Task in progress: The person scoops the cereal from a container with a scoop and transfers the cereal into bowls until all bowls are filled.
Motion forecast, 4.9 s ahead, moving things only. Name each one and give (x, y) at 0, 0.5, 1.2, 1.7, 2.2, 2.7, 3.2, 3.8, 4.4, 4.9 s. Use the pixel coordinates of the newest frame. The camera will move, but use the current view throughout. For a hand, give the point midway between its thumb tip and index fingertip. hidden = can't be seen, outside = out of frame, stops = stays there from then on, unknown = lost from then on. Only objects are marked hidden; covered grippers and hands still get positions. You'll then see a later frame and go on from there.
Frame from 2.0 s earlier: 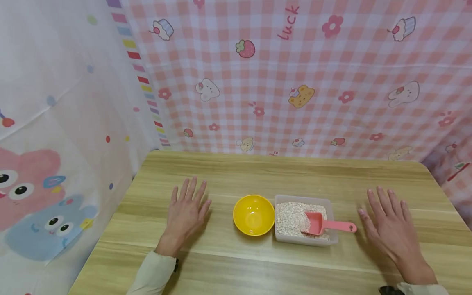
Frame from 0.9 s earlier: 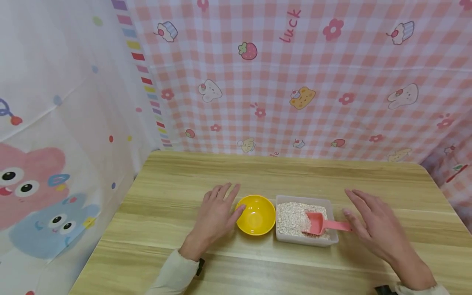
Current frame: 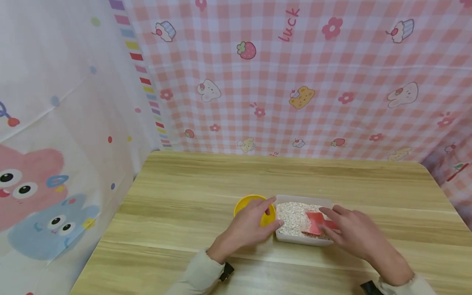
left hand: (276, 207) (281, 214) (280, 214) (281, 214) (281, 214) (280, 214) (277, 211) (254, 204) (247, 210) (250, 209)

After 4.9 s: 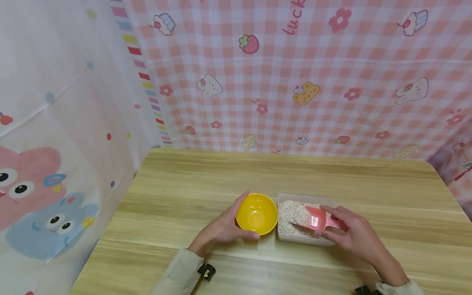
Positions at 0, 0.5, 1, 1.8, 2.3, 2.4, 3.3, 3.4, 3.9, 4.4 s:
pink plastic scoop: (324, 220) (324, 219) (326, 218) (321, 210) (310, 206) (308, 206) (291, 206) (289, 206) (287, 204) (284, 203)
right hand: (315, 217) (316, 217) (317, 216) (314, 208) (304, 205) (302, 205) (284, 206) (283, 205) (280, 203) (276, 203)

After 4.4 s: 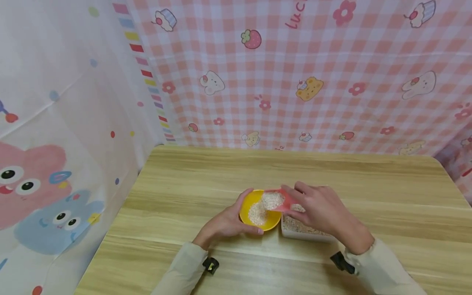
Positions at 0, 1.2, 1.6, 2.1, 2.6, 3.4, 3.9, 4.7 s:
pink plastic scoop: (288, 200) (283, 199) (301, 198) (318, 203) (332, 208) (339, 208) (334, 209) (329, 210)
left hand: (256, 205) (256, 205) (256, 204) (256, 205) (256, 205) (256, 202) (272, 200) (287, 208)
right hand: (279, 199) (277, 199) (291, 197) (311, 203) (325, 206) (330, 207) (325, 208) (319, 208)

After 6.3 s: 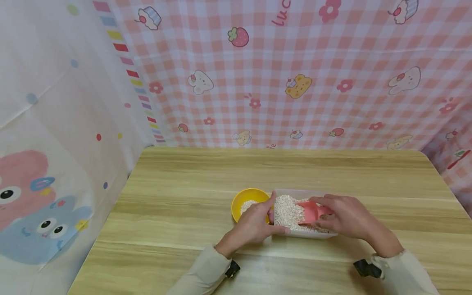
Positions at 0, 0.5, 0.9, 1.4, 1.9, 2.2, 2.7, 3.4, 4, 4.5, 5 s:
left hand: (279, 206) (279, 206) (278, 206) (279, 206) (278, 206) (278, 206) (259, 199) (245, 205) stops

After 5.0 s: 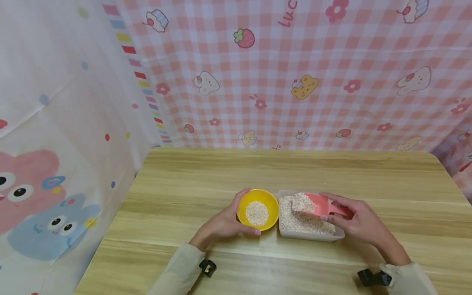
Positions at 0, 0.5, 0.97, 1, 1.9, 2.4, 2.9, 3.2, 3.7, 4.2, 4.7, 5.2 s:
pink plastic scoop: (324, 206) (325, 203) (323, 200) (323, 200) (305, 196) (294, 196) (287, 200) (285, 201) (285, 201) (284, 203) (282, 207) (279, 206)
right hand: (317, 203) (318, 201) (317, 198) (317, 198) (298, 194) (286, 194) (280, 197) (278, 199) (277, 200) (275, 203) stops

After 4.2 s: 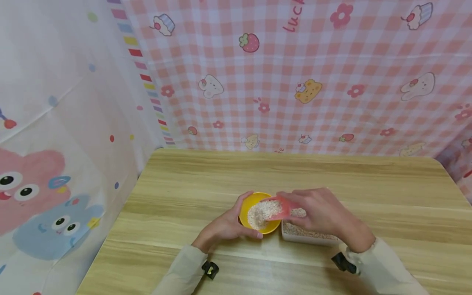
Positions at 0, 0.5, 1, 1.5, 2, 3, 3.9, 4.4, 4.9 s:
pink plastic scoop: (287, 206) (285, 210) (282, 209) (288, 206) (320, 213) (334, 223) (334, 225) (332, 225) (329, 226)
left hand: (256, 208) (255, 208) (255, 209) (255, 209) (255, 209) (256, 209) (257, 199) (278, 210) (288, 212)
right hand: (278, 206) (275, 208) (277, 209) (281, 206) (309, 209) (322, 223) stops

